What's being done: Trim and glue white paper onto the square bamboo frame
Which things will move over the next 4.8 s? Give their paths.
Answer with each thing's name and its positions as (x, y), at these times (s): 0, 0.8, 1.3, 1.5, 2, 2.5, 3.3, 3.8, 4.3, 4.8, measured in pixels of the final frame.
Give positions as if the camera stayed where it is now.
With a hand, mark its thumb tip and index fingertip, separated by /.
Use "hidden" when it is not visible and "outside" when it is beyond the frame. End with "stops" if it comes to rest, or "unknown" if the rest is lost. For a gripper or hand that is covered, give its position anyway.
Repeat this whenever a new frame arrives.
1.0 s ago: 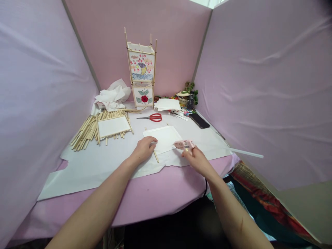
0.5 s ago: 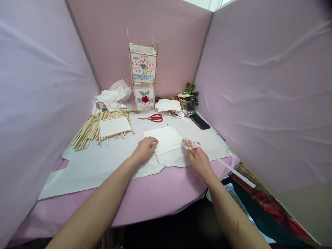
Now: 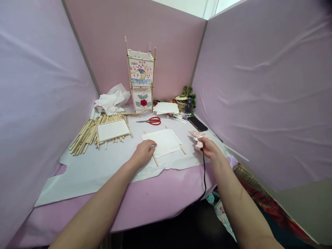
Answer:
left hand: (153, 148)/(157, 146) (144, 142)/(143, 137) (147, 141)/(146, 133) (146, 139)/(143, 134) (150, 146)/(152, 141) (150, 145)/(152, 142) (152, 148)/(154, 143) (147, 143)/(145, 137) (162, 167)/(169, 157) (161, 166)/(165, 156)
right hand: (197, 138)/(197, 138) (188, 140)/(185, 139) (179, 143)/(177, 138) (180, 143)/(177, 138) (183, 143)/(181, 136) (176, 163)/(167, 155) (174, 162)/(166, 156) (172, 164)/(163, 157) (174, 161)/(166, 155) (183, 156)/(175, 150)

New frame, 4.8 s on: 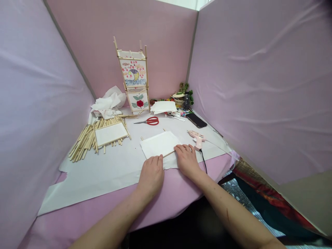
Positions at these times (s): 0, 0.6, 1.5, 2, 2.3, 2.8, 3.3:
left hand: (160, 167)/(164, 156) (170, 170)/(166, 155) (166, 168)/(163, 155) (169, 171)/(166, 157) (168, 171)/(164, 156) (160, 155)/(158, 144) (150, 138)/(150, 138)
right hand: (182, 155)/(174, 149) (179, 156)/(171, 149) (178, 153)/(174, 148) (173, 158)/(166, 153) (175, 154)/(173, 146) (181, 150)/(178, 141) (203, 140)/(205, 140)

